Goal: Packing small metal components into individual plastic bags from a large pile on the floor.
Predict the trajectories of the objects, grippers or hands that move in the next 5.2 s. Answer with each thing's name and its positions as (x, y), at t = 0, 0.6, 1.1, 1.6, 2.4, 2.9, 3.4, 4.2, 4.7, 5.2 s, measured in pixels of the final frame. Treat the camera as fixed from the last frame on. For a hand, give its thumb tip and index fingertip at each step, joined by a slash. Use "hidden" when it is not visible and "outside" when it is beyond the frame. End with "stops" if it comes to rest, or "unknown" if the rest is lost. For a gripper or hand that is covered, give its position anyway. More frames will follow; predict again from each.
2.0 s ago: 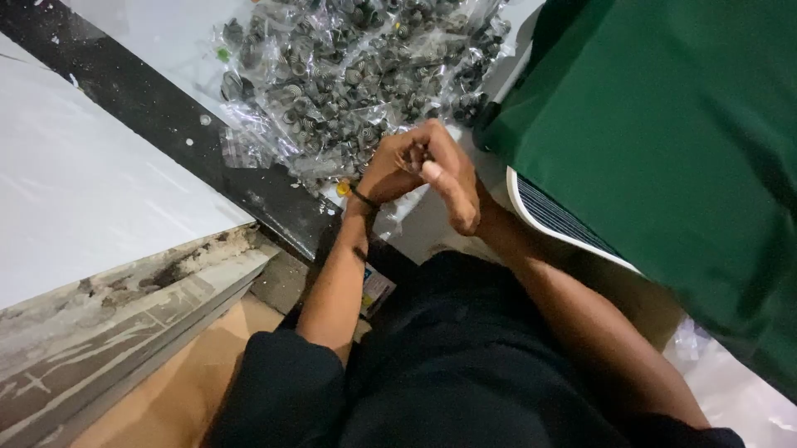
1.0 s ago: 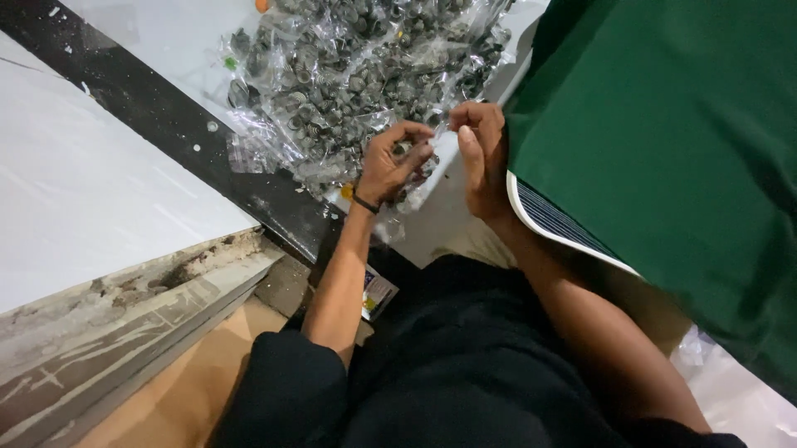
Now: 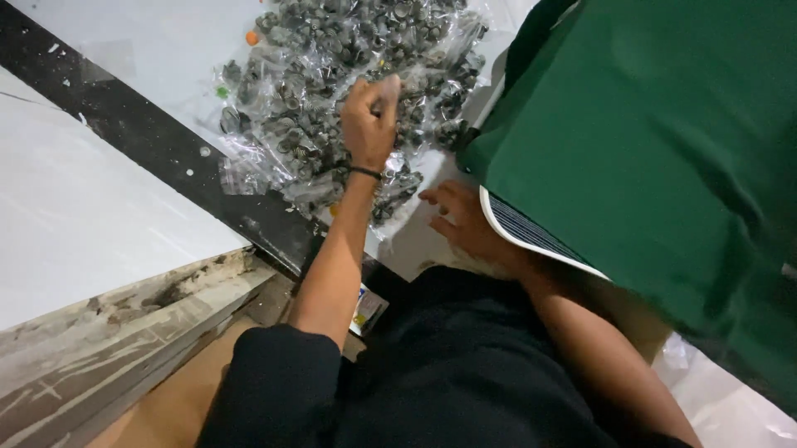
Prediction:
green cloth table cover: (648, 156) (648, 156) (648, 156) (648, 156) (672, 176) (670, 174) outside stops
large clear plastic bag: hidden hidden hidden hidden outside outside outside outside outside (794, 184)
small clear packet of metal parts: (387, 97) (394, 57) hidden hidden hidden hidden hidden hidden hidden hidden
left hand: (398, 83)/(396, 93) (402, 55)/(403, 52) (371, 70)/(340, 45) (551, 225)/(544, 155) (548, 173)/(543, 153) (471, 164)/(462, 179) (626, 249)/(652, 140) (542, 147)/(541, 111) (702, 215)/(730, 140) (613, 194)/(639, 109)
right hand: (434, 222)/(422, 196) (430, 234)/(418, 211) (506, 381)/(487, 329) outside (785, 438)/(774, 422) outside (767, 260)/(766, 230) (745, 258)/(743, 237) (674, 275)/(701, 285) (663, 273)/(722, 238)

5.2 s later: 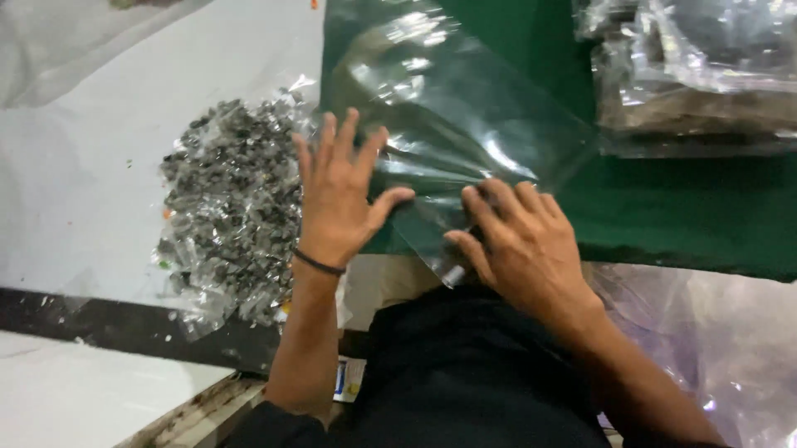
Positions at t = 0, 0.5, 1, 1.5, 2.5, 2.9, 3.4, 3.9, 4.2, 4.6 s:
large clear plastic bag: (448, 137) (461, 119) stops
small clear packet of metal rings: hidden hidden (253, 213) (263, 220) (422, 163) stops
bunch of small packets of metal rings: hidden hidden hidden hidden hidden hidden hidden (262, 197) (238, 208) (223, 200)
left hand: (412, 191)/(381, 133) (301, 214)/(267, 190) (274, 204)/(254, 196) (273, 226)/(257, 205) (425, 187)/(389, 132) (307, 218)/(249, 197) (309, 199)/(270, 172) (280, 190)/(252, 187) (251, 197)/(242, 193) (233, 193)/(234, 191)
right hand: (452, 230)/(468, 185) (472, 211)/(490, 172) (473, 237)/(484, 204) (482, 236)/(491, 207) (481, 219)/(486, 198) (478, 215)/(492, 166) (476, 207)/(487, 171) (478, 206)/(488, 168) (484, 206)/(494, 171) (486, 206)/(496, 170)

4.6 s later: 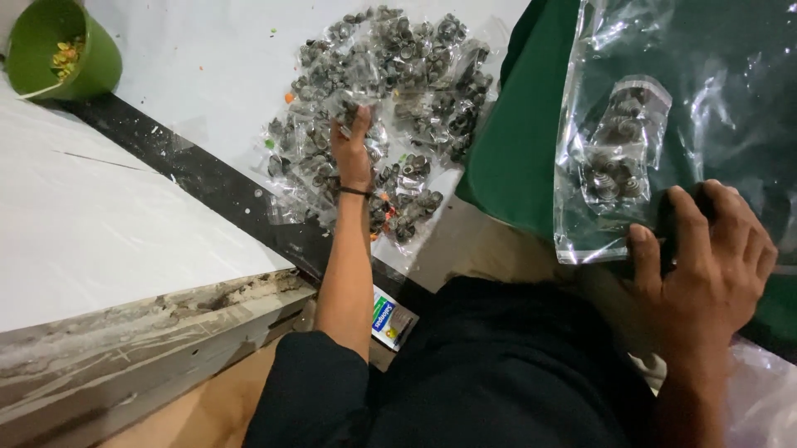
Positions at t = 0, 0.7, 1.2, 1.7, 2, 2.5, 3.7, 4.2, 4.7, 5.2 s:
large clear plastic bag: (682, 124) (682, 124) (682, 124) (682, 124) (682, 124) (682, 124) (682, 124) (682, 124) (682, 124) (649, 104)
small clear packet of metal rings: (619, 156) (619, 156) (619, 156) (619, 156) (619, 156) (600, 116) (616, 171) (610, 199) (683, 225) (733, 250)
bunch of small packets of metal rings: (350, 118) (467, 31) (705, 75) (715, 117) (715, 117) (725, 93) (744, 113) stops
left hand: (365, 115)/(364, 114) (466, 51)/outside (698, 125)/(747, 65) (671, 93)/outside (541, 153)/(555, 81) (533, 165)/(538, 103) (600, 200)/(612, 141) (581, 239)/(603, 169) (631, 251)/(642, 208) (642, 240)/(629, 212)
right hand: (643, 226)/(678, 193) (624, 226)/(670, 188) (634, 226)/(684, 190) (640, 230)/(689, 198) (642, 211)/(678, 189) (593, 166)/(623, 121) (648, 151)/(629, 163) (633, 175)/(637, 164) (719, 195)/(716, 187) outside/(745, 252)

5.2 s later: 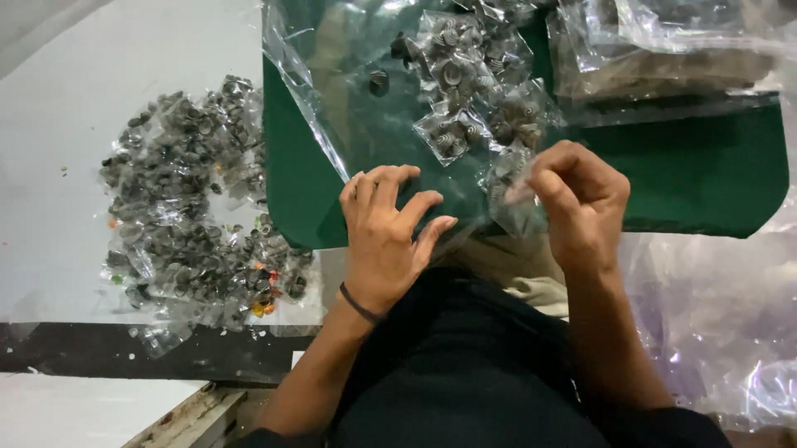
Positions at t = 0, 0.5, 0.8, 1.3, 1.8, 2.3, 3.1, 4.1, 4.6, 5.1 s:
large clear plastic bag: (398, 106) (415, 103) stops
small clear packet of metal rings: (513, 193) (531, 184) (539, 210) (492, 246) (486, 253) (472, 243) (457, 231) (459, 234) (459, 233) (446, 193)
left hand: (458, 213)/(438, 195) (453, 193)/(438, 201) (467, 196)/(448, 193) (499, 276)/(498, 210) (499, 295)/(501, 229) (488, 276)/(482, 245) (490, 262)/(474, 216) (492, 252)/(480, 228) (491, 254)/(478, 208) (456, 231)/(423, 173)
right hand: (545, 173)/(525, 188) (546, 207)/(575, 202) (555, 227)/(560, 202) (536, 257)/(550, 200) (523, 248)/(549, 194) (527, 230)/(561, 199) (490, 243)/(484, 237) (481, 235)/(478, 236) (481, 234)/(478, 236) (473, 197)/(472, 192)

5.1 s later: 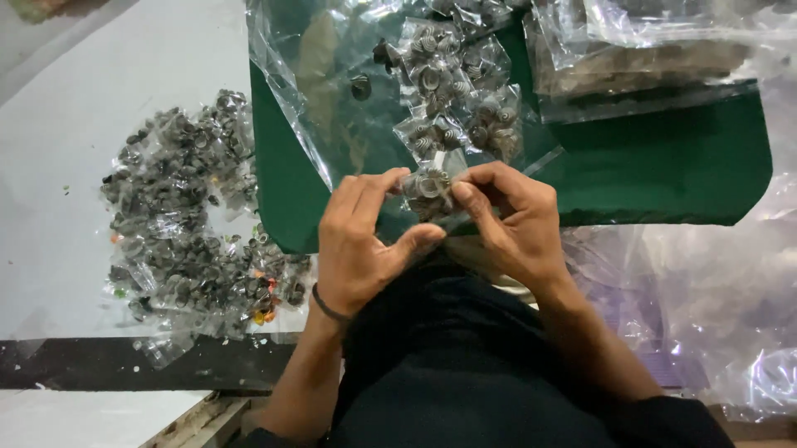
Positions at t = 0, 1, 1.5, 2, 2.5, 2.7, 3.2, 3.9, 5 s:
small clear packet of metal rings: (431, 190) (415, 204) (489, 188) (552, 198) (553, 214) (550, 219) (556, 217) (525, 221) (548, 213)
left hand: (441, 226)/(407, 171) (453, 234)/(413, 165) (440, 229)/(406, 167) (477, 255)/(462, 199) (470, 221)/(467, 211) (468, 213)/(462, 209) (494, 221)/(472, 213) (486, 202)/(466, 211) (491, 203)/(464, 211)
right hand: (458, 193)/(457, 188) (439, 217)/(438, 194) (515, 182)/(524, 153) (595, 204)/(584, 187) (593, 218)/(585, 199) (592, 224)/(579, 207) (593, 217)/(579, 207) (564, 223)/(545, 212) (588, 218)/(571, 209)

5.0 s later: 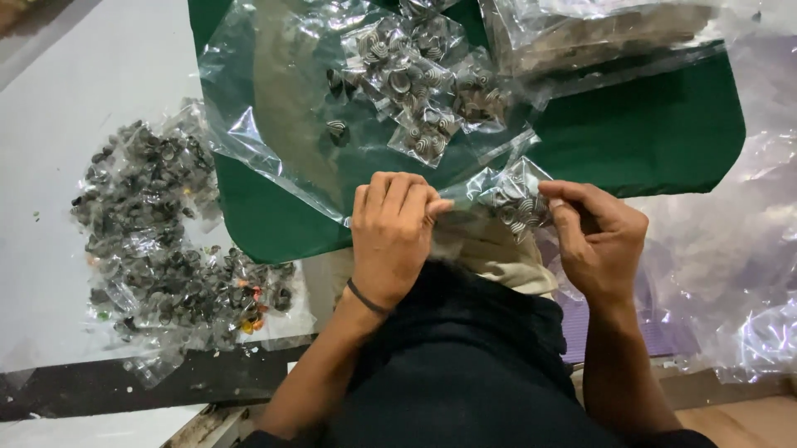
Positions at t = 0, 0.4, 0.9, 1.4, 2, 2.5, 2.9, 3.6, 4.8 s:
small clear packet of metal rings: (518, 198) (517, 197) (513, 199) (505, 202) (501, 204) (520, 188) (496, 209) (517, 188) (454, 255)
left hand: (458, 194)/(432, 205) (482, 229)/(439, 212) (476, 231)/(442, 206) (461, 205)/(439, 208) (461, 202)/(438, 207) (458, 196)/(442, 207) (465, 191)/(449, 202) (454, 196)/(436, 206) (432, 206)/(418, 196)
right hand: (558, 199)/(540, 192) (556, 198)/(541, 192) (554, 200)/(537, 191) (544, 201)/(527, 193) (537, 202)/(519, 196) (561, 194)/(544, 185) (541, 205)/(518, 198) (561, 185)/(538, 175) (482, 245)/(447, 205)

